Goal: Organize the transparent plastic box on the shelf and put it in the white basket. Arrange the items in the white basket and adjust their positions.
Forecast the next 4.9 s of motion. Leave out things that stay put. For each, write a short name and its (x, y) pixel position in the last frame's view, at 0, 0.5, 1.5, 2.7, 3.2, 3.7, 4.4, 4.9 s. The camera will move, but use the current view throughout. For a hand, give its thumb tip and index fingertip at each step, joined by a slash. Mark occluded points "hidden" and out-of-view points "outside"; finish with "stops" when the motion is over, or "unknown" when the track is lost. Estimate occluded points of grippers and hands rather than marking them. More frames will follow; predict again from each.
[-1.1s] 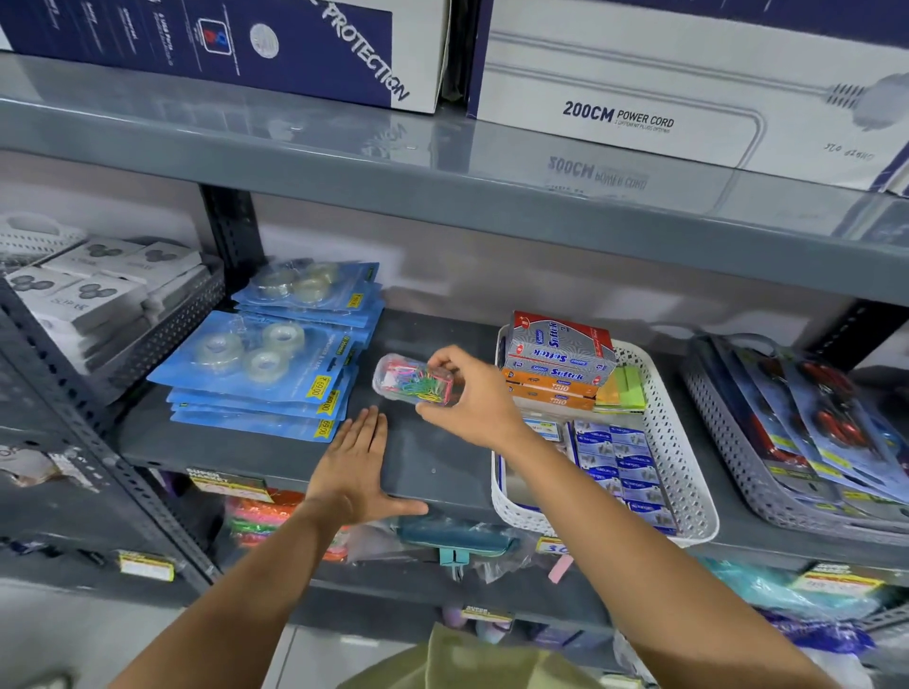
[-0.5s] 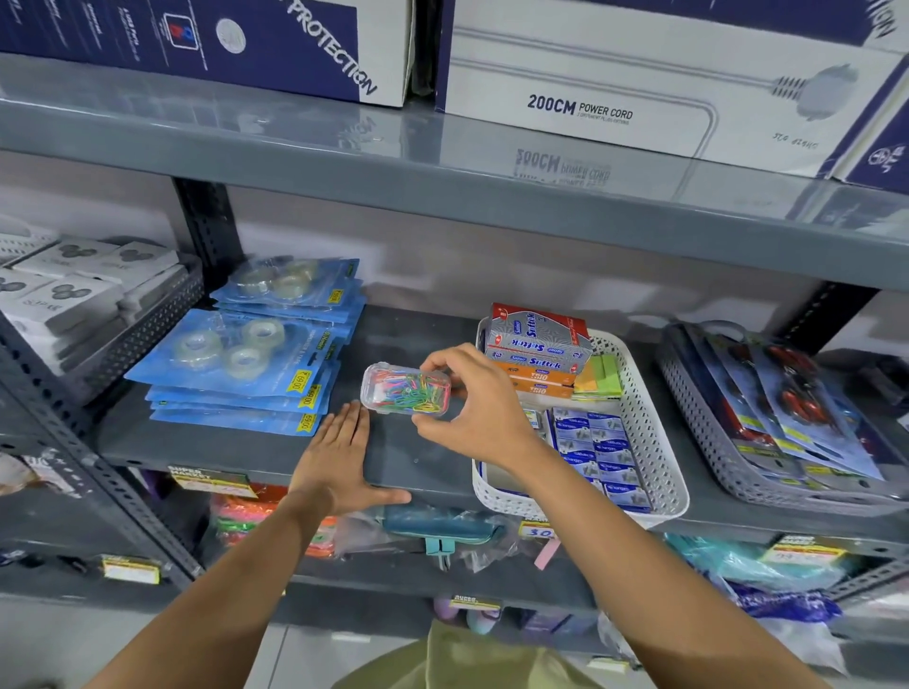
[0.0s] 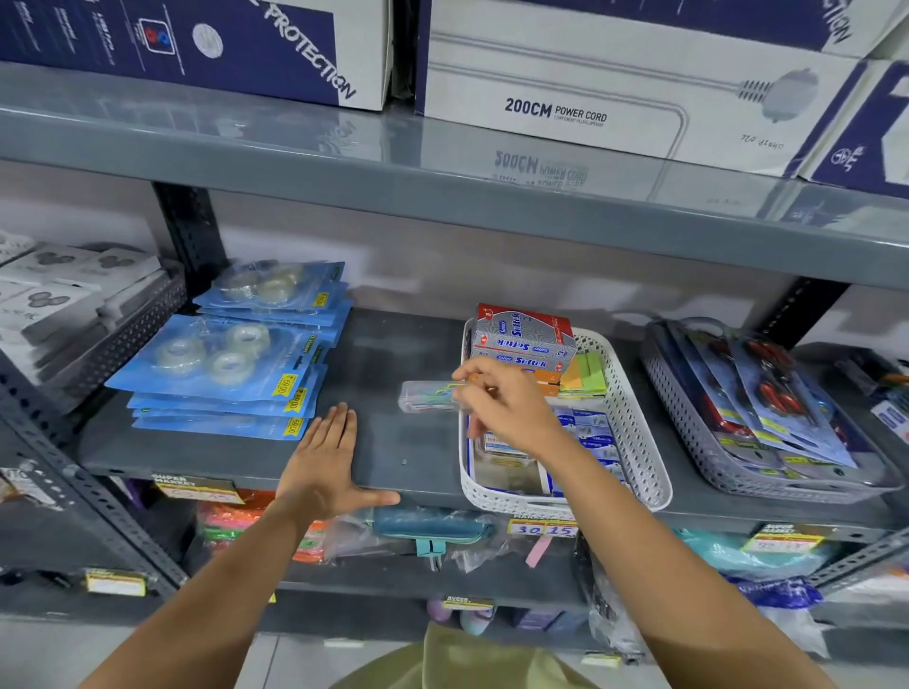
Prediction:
transparent plastic box of paper clips: (430, 396) (511, 436) (508, 473) (508, 473) (514, 475) (512, 472) (513, 449) (520, 428)
pack of small blue staple boxes: (588, 448) (588, 448) (588, 448) (588, 448) (596, 454) (593, 452) (584, 429) (592, 414)
transparent plastic box with label: (497, 445) (497, 445) (497, 445) (497, 445) (515, 443) (514, 443) (513, 421) (519, 403)
transparent plastic box with label: (504, 415) (504, 415) (504, 415) (504, 415) (515, 417) (508, 415) (506, 394) (515, 381)
left hand: (399, 492)/(348, 405) (398, 492)/(348, 404) (399, 492)/(348, 403) (404, 471)/(354, 405) (524, 481)/(521, 405) (504, 490)/(522, 429) (506, 472)/(521, 409) (480, 377)/(462, 357)
right hand: (458, 391)/(453, 388) (518, 413)/(523, 443) (499, 451)/(505, 424) (539, 416)/(547, 375) (592, 495)/(571, 425) (606, 500)/(571, 443) (595, 482)/(566, 421) (641, 410)/(631, 396)

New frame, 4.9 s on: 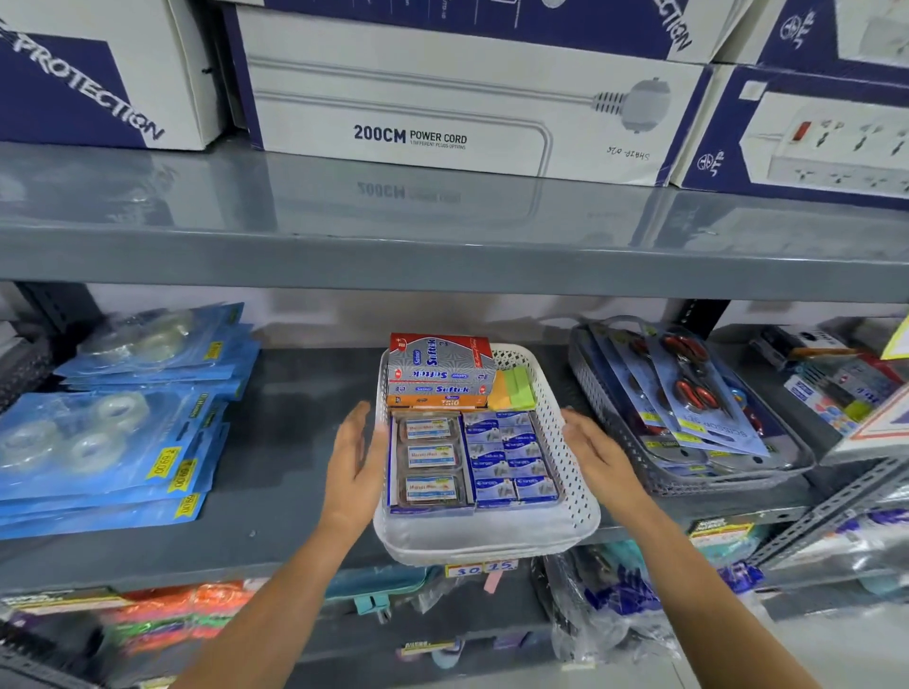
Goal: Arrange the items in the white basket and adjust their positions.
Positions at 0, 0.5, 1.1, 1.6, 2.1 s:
white perforated plastic basket: (481, 452) (481, 452) (473, 430) stops
left hand: (387, 422)/(370, 399) (367, 433)/(405, 430) (366, 412)/(404, 408) (379, 413)/(388, 402) (377, 467)/(394, 461)
right hand: (562, 429)/(554, 414) (563, 431)/(534, 442) (551, 407)/(531, 415) (559, 415)/(552, 409) (564, 435)/(554, 444)

